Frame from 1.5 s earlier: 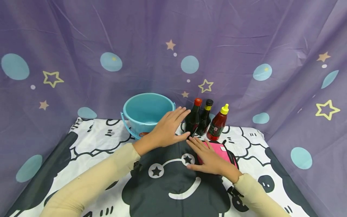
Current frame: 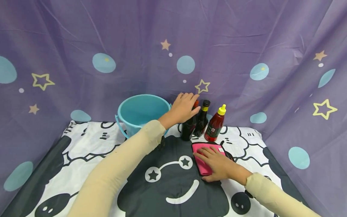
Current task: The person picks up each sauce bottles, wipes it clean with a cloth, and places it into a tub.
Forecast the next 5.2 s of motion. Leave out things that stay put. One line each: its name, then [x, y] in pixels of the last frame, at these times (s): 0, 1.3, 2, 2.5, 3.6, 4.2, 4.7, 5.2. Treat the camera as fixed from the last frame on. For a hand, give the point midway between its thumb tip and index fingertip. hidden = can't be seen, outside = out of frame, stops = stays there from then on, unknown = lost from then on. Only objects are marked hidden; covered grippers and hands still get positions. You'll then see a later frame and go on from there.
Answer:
dark sauce bottle with red cap: [190, 122] [188, 122] [187, 130] [181, 140] [176, 140] stops
pink cloth with black edging: [211, 155] [211, 155] [211, 155] [211, 155] [211, 155] [211, 155] [208, 152] [205, 144]
left hand: [196, 102] [193, 102] [193, 110] [188, 121] [181, 121] stops
right hand: [194, 166] [195, 166] [198, 169] [198, 169] [197, 167] [198, 167] [199, 160] [203, 143]

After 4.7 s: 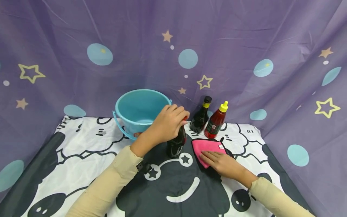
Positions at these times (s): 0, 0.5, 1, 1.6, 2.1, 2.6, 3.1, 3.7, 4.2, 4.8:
pink cloth with black edging: [210, 151] [207, 143] [202, 126] [199, 120] [194, 122] [188, 123] [186, 123] [186, 124] [187, 127] [188, 132]
right hand: [201, 159] [205, 141] [203, 115] [203, 108] [196, 111] [184, 121] [183, 127] [183, 130] [186, 131] [187, 135]

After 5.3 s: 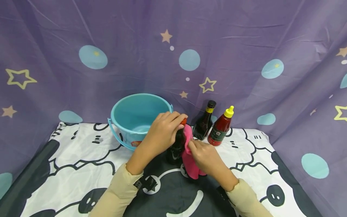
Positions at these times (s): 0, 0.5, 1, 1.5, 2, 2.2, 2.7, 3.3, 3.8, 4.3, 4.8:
pink cloth with black edging: [189, 153] [189, 160] [188, 161] [198, 150] [191, 134] [187, 133] [186, 129] [187, 134] [191, 138] [193, 142] [190, 147]
right hand: [187, 147] [185, 154] [185, 156] [195, 139] [191, 136] [181, 141] [184, 138] [187, 139] [191, 142] [193, 145] [189, 152]

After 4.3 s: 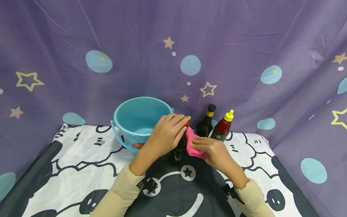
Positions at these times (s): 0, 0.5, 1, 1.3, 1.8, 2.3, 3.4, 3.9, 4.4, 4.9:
pink cloth with black edging: [193, 144] [190, 149] [191, 152] [201, 145] [188, 130] [188, 128] [188, 131] [188, 137] [189, 138] [189, 140]
right hand: [193, 147] [190, 154] [188, 158] [200, 140] [187, 132] [186, 136] [186, 141] [186, 143] [188, 144] [188, 145]

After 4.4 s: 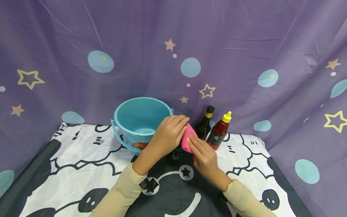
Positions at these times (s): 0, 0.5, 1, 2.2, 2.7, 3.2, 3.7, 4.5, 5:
pink cloth with black edging: [189, 138] [189, 140] [190, 141] [191, 143] [192, 145] [192, 147] [193, 151] [203, 143] [191, 135]
right hand: [187, 144] [187, 145] [190, 146] [191, 150] [190, 153] [189, 155] [187, 161] [206, 136] [187, 133]

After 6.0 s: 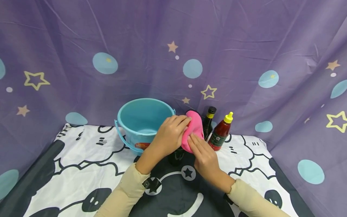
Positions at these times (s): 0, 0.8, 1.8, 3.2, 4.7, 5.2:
pink cloth with black edging: [193, 130] [196, 138] [198, 146] [193, 157] [193, 124] [193, 126]
right hand: [189, 143] [191, 148] [192, 155] [186, 168] [196, 123] [195, 128]

